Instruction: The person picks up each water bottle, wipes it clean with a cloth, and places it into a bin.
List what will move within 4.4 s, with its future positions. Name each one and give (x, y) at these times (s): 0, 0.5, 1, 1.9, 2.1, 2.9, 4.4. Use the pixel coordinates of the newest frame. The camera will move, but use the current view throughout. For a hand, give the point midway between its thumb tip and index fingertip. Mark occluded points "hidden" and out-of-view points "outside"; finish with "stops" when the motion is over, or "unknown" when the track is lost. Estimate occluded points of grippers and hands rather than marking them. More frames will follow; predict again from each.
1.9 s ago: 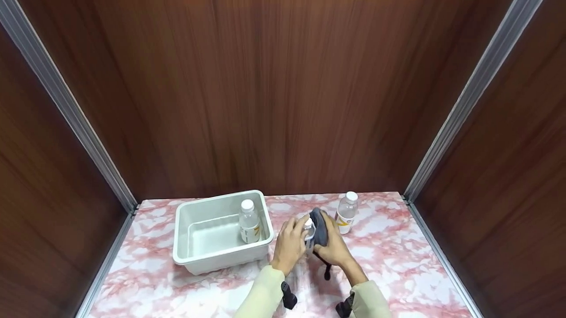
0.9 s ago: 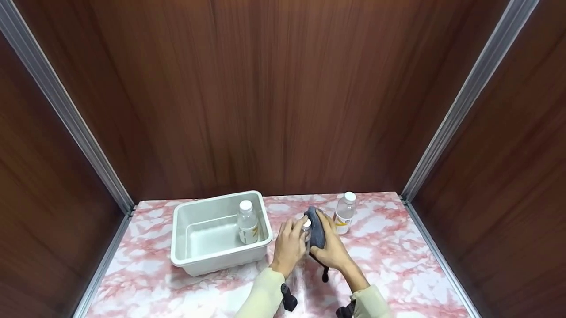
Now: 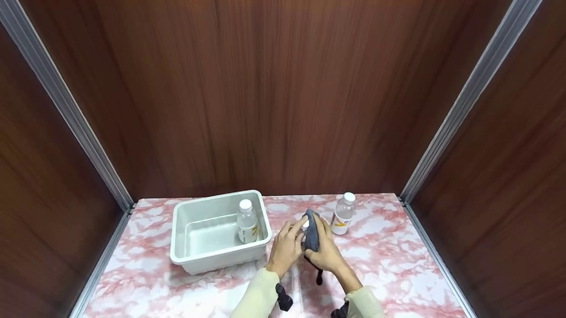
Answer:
dark gray cloth: (311, 232) (309, 232) (309, 234) (310, 237) (310, 238) (309, 248) (306, 262)
right hand: (316, 230) (314, 230) (314, 231) (316, 237) (316, 238) (315, 246) (313, 255)

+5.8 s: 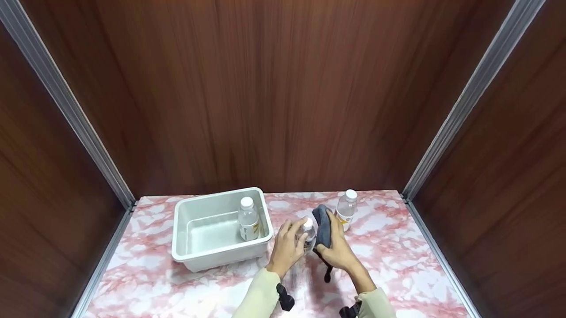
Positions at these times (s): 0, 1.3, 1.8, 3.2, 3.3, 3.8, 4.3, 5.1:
dark gray cloth: (323, 229) (310, 232) (311, 234) (310, 251) (309, 253) (307, 264) (308, 266) (316, 236)
right hand: (327, 225) (315, 232) (315, 232) (316, 249) (315, 250) (314, 258) (315, 259) (322, 235)

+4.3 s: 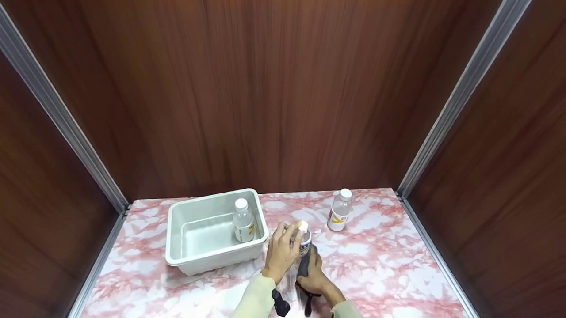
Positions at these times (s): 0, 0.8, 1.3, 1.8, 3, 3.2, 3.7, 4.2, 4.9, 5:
clear water bottle with blue label: (303, 242) (301, 241) (299, 239) (301, 241) (303, 246) (303, 246) (300, 249) (297, 250) (291, 239) (288, 236)
dark gray cloth: (304, 266) (311, 239) (306, 240) (307, 243) (305, 266) (306, 266) (308, 262) (312, 263) (311, 266) (312, 270)
left hand: (306, 224) (306, 229) (305, 228) (305, 229) (307, 233) (307, 233) (306, 232) (303, 232) (291, 219) (288, 215)
right hand: (311, 259) (317, 235) (310, 237) (310, 239) (310, 261) (311, 261) (315, 256) (319, 259) (314, 246) (311, 242)

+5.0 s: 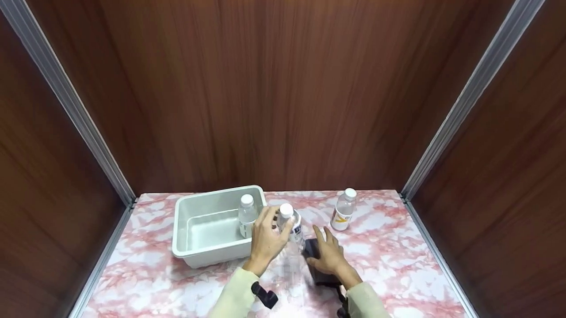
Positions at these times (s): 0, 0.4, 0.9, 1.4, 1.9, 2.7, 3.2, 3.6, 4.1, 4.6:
clear water bottle with blue label: (293, 231) (279, 223) (266, 219) (248, 214) (234, 213) (227, 214) (225, 212) (227, 212) (227, 217) (227, 220)
left hand: (293, 212) (279, 201) (263, 195) (245, 191) (233, 190) (226, 192) (223, 191) (225, 191) (228, 195) (230, 201)
right hand: (315, 239) (302, 228) (286, 226) (274, 228) (267, 226) stops

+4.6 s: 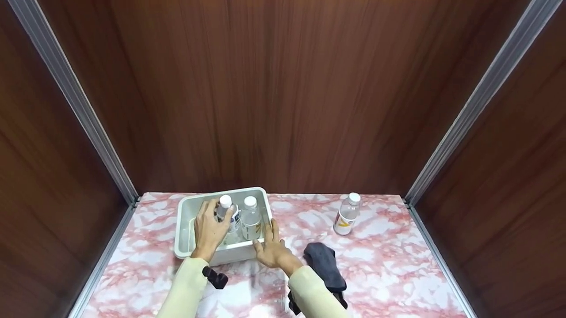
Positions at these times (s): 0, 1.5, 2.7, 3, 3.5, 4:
left hand: (234, 202) (230, 200) (222, 192) (226, 182) (269, 189) (296, 213)
right hand: (266, 228) (265, 229) (266, 228) (265, 226) (297, 217) (312, 248)

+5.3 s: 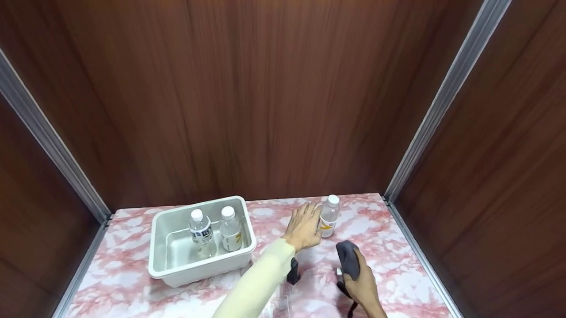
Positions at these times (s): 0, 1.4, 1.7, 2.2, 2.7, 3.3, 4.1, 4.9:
dark gray cloth: (348, 261) (360, 265) (360, 260) (347, 245) (325, 237) (307, 236) (304, 238) (296, 240)
clear bottle with yellow-white label: (328, 217) (326, 222) (324, 224) (309, 239) (293, 255) (286, 258) stops
left hand: (325, 215) (335, 210) (331, 217) (316, 223) (301, 235) (293, 241) stops
right hand: (355, 258) (370, 264) (371, 259) (356, 241) (333, 232) (316, 233) (311, 234) (303, 236)

